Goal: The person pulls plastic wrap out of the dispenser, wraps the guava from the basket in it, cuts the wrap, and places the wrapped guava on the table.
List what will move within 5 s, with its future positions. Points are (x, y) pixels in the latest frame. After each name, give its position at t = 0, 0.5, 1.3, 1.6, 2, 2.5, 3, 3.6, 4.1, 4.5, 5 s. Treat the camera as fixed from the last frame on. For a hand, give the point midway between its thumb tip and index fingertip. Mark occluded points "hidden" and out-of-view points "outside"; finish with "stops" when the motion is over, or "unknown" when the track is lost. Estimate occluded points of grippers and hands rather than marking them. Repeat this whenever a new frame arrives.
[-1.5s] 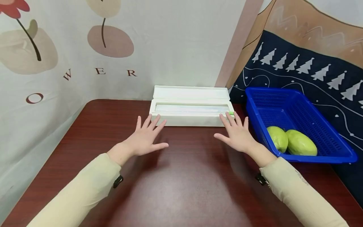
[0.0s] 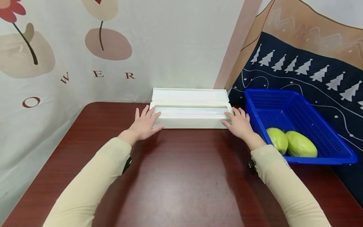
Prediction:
clear plastic wrap: (191, 113) (191, 113) (191, 113) (191, 112) (191, 111) (191, 110) (192, 109) (192, 106) (192, 103) (193, 100) (193, 97)
left hand: (156, 119) (153, 116) (152, 112) (152, 109) (153, 107) (154, 106) (152, 102) (149, 98) (147, 93) (146, 89) (143, 84)
right hand: (219, 117) (222, 115) (222, 112) (222, 109) (221, 107) (220, 106) (223, 103) (224, 99) (228, 93) (231, 90) (237, 84)

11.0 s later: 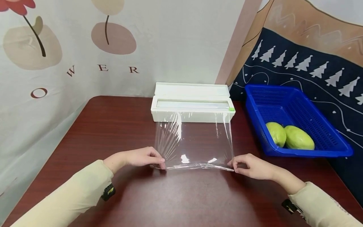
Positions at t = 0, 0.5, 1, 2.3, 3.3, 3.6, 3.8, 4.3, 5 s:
green guava: (276, 134) (276, 134) (276, 134) (276, 134) (276, 134) (274, 132) (273, 132) (274, 131) (279, 119)
left hand: (158, 168) (155, 172) (153, 172) (163, 153) unknown
right hand: (232, 172) (230, 181) (231, 181) (218, 154) (273, 116) (273, 127) (273, 127) (274, 129) (280, 116)

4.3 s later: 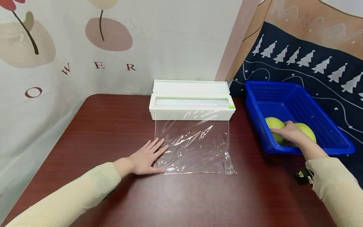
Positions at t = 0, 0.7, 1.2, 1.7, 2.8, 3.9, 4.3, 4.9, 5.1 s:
green guava: (275, 129) (281, 117) (277, 107) (248, 107) (193, 135) (189, 142) stops
right hand: (274, 127) (282, 113) (278, 102) (247, 103) (189, 133) (187, 140) (187, 140) (189, 139) (193, 137)

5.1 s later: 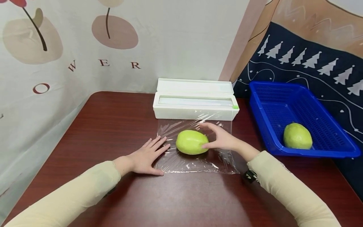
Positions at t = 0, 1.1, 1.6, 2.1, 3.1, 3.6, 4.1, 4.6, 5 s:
clear plastic wrap: (196, 157) (195, 157) (195, 157) (196, 157) (196, 146) (196, 135) (197, 129) (196, 126) (195, 125)
green guava: (192, 143) (192, 143) (192, 143) (192, 143) (193, 136) (193, 127) (193, 124) stops
left hand: (162, 159) (151, 177) (158, 167) (155, 168) (152, 153) (151, 140) (154, 123) (156, 111) (157, 109)
right hand: (197, 136) (230, 176) (232, 173) (234, 171) (238, 156) (236, 141) (234, 125) (230, 116) (229, 114)

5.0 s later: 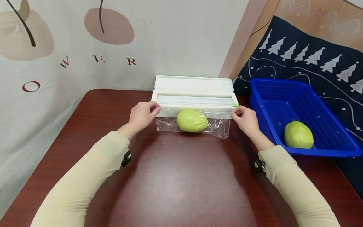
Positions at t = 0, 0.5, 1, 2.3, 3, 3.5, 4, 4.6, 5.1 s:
left hand: (155, 108) (155, 110) (155, 114) (164, 116) (180, 122) (179, 123) (181, 123) stops
right hand: (229, 113) (227, 116) (224, 119) (198, 125) (198, 123) stops

